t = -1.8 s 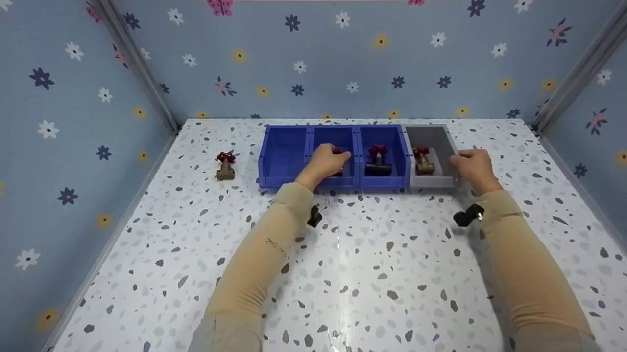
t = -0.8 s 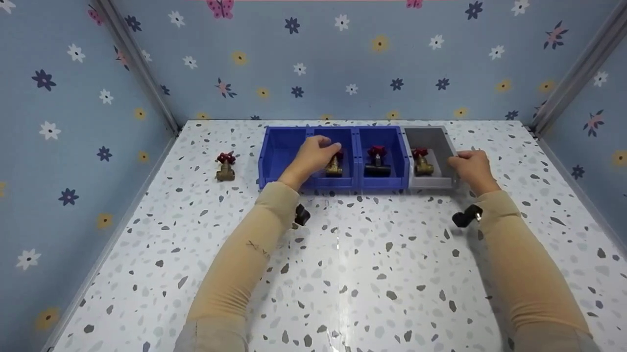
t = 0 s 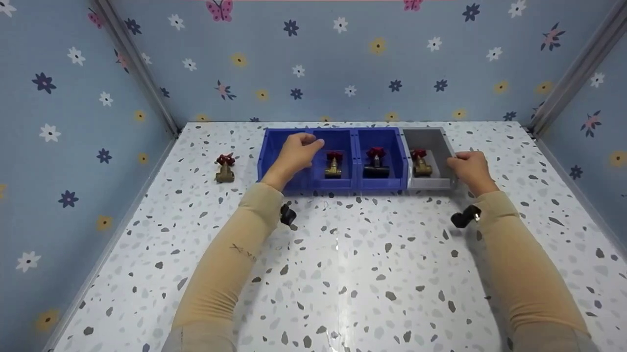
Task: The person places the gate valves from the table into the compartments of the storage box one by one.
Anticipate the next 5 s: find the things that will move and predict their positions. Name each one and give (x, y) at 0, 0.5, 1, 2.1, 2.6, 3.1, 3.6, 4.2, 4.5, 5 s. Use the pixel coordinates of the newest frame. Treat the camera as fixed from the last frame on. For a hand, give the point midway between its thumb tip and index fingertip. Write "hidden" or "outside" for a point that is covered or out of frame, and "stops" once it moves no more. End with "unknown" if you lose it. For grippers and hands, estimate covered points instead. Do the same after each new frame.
left hand: (313, 135) (307, 133) (293, 132) (253, 132) (237, 136) (223, 143) (218, 153) (217, 159) (217, 161) (218, 165)

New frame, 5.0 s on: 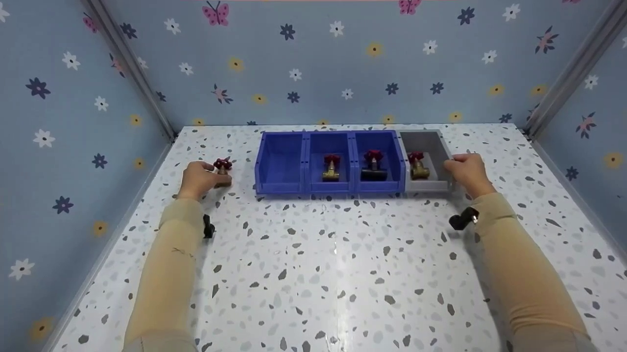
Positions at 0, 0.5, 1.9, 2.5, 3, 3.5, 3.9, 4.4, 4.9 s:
brass gate valve with red handwheel: (222, 172) (223, 172) (217, 167) (216, 160) (217, 153) (220, 148) (222, 145) (226, 142) (230, 140)
left hand: (215, 169) (219, 173) (220, 170) (221, 163) (219, 156) (222, 151) (223, 149) (227, 146) (230, 143)

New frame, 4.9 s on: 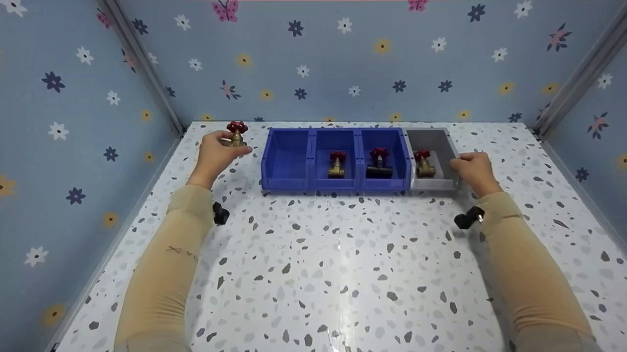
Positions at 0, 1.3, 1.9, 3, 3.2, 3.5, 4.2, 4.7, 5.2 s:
brass gate valve with red handwheel: (237, 135) (251, 131) (264, 131) (281, 135) (283, 136) (285, 138) (288, 143) (290, 145) (293, 148)
left hand: (237, 138) (252, 134) (264, 135) (280, 139) (282, 140) (284, 141) (286, 144) (287, 146) (289, 148)

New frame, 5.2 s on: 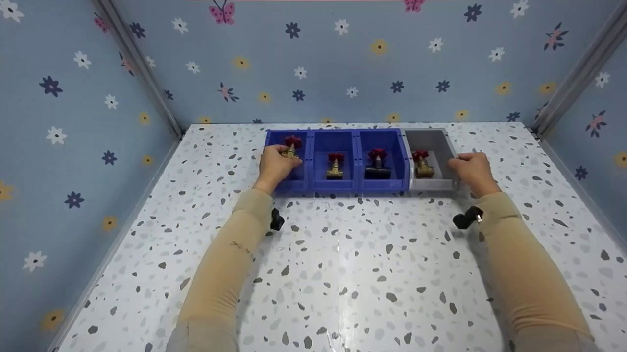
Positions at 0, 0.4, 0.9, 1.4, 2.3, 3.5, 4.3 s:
brass gate valve with red handwheel: (291, 150) (292, 153) (293, 157) (294, 160) (295, 165) stops
left hand: (288, 150) (290, 153) (290, 156) (291, 161) (289, 166) (284, 162) unknown

